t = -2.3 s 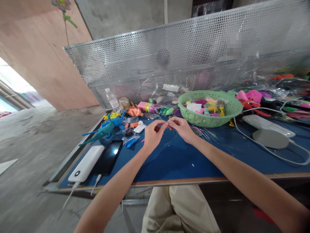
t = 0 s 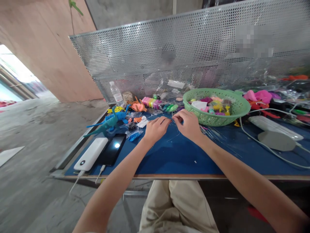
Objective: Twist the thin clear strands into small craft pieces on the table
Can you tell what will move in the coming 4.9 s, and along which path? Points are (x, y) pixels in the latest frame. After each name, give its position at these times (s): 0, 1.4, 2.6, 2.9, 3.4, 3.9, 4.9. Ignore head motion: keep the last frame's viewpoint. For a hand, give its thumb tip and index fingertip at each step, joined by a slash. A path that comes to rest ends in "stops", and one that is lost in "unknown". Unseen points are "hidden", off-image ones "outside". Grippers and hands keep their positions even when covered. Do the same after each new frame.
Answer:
left hand: (169, 122)/(170, 122) (170, 118)/(173, 117) (171, 119)/(171, 116) (169, 117)/(169, 117) stops
right hand: (174, 117)/(174, 120) (176, 124)/(176, 129) (175, 119)/(174, 120) (174, 121)/(172, 119) (172, 122)/(170, 118) (172, 121)/(172, 121) (175, 116)/(173, 113)

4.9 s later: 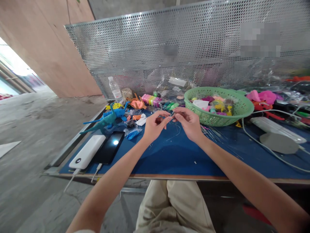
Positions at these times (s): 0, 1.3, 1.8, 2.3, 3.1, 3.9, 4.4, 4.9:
left hand: (172, 118)/(170, 116) (174, 122)/(173, 123) (170, 122)/(169, 121) (170, 120)/(168, 120) (171, 114)/(171, 115) (171, 116)/(171, 116) (171, 117)/(172, 118) (173, 117)/(173, 120)
right hand: (176, 115)/(174, 112) (175, 116)/(173, 114) (177, 117)/(170, 115) (175, 115)/(173, 116) (176, 115)/(173, 117) (175, 118)/(172, 120) (173, 121)/(175, 120) (175, 120)/(170, 117)

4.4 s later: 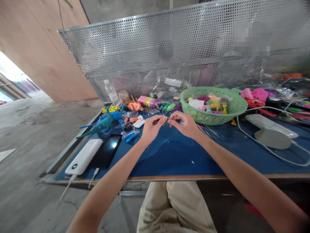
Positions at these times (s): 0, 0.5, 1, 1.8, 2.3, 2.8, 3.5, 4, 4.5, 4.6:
thin clear strand: (168, 121) (169, 120) (173, 120) (174, 129) (177, 127) (183, 127) (184, 128) (176, 126) (171, 123) (170, 123)
left hand: (166, 118)/(167, 120) (168, 118)/(168, 121) (161, 114)/(165, 114) (163, 118)/(161, 117) (161, 115)/(162, 117) (158, 114)/(162, 113) (149, 110)/(150, 112) (157, 115)/(158, 113) (165, 118)/(165, 118) (164, 117)/(164, 117)
right hand: (168, 122)/(170, 121) (170, 121)/(165, 118) (179, 110)/(177, 111) (176, 109)/(177, 111) (178, 107)/(179, 111) (178, 109)/(181, 111) (191, 103)/(170, 117) (186, 116)/(168, 119) (171, 120)/(167, 112) (171, 119)/(167, 114)

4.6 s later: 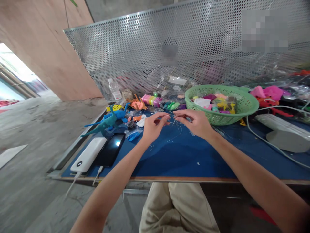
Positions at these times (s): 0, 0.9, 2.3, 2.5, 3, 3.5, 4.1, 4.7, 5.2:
left hand: (169, 116)/(169, 117) (172, 119)/(171, 122) (173, 121)/(174, 123) (174, 122)/(174, 123) (173, 122)/(173, 121) (173, 121)/(173, 119) (175, 128)/(175, 119) (177, 128)/(175, 121) (175, 123)/(173, 121)
right hand: (176, 118)/(172, 113) (176, 118)/(172, 118) (177, 121)/(172, 121) (177, 121)/(172, 121) (178, 121)/(172, 121) (178, 120)/(174, 120) (177, 118)/(175, 119) (177, 119)/(175, 120) (176, 120)/(174, 121)

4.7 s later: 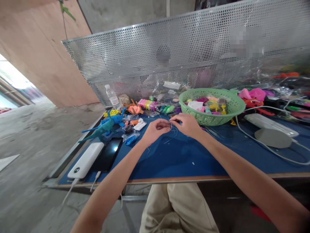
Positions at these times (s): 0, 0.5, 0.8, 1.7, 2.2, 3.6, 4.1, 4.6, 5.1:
thin clear strand: (172, 127) (171, 127) (169, 126) (170, 129) (168, 126) (165, 123) stops
left hand: (171, 130)/(169, 124) (169, 125)/(168, 124) (165, 122)/(166, 123) (164, 124)/(166, 123) (166, 125)/(168, 124) (162, 124)/(165, 121) (161, 122)/(164, 119) (162, 119)/(164, 119) (162, 119)/(164, 120)
right hand: (171, 122)/(170, 122) (171, 123)/(169, 124) (168, 125)/(167, 126) (169, 124)/(169, 127) (169, 124)/(168, 127) (165, 126)/(166, 131) (165, 125)/(166, 130) (166, 125)/(165, 127) (166, 124)/(165, 126)

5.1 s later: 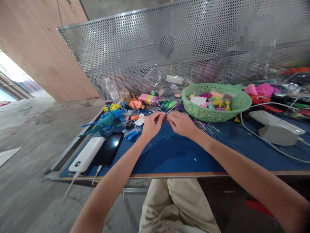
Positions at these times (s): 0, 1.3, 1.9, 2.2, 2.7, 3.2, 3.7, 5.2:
thin clear strand: (166, 116) (172, 113) (172, 117) (172, 118) (173, 119) (173, 121) (174, 118) (167, 113)
left hand: (165, 114)/(167, 116) (164, 112)/(167, 115) (167, 115)/(170, 117) (168, 116)/(170, 118) (169, 116)/(171, 119) (171, 118)/(172, 122) (170, 118)/(172, 117) (148, 107)/(146, 104)
right hand: (168, 120)/(167, 122) (175, 112)/(174, 117) (177, 107)/(174, 111) (175, 112)/(172, 108) (174, 112)/(173, 114) (173, 117)/(172, 119) (176, 110)/(175, 110) (184, 102)/(182, 109)

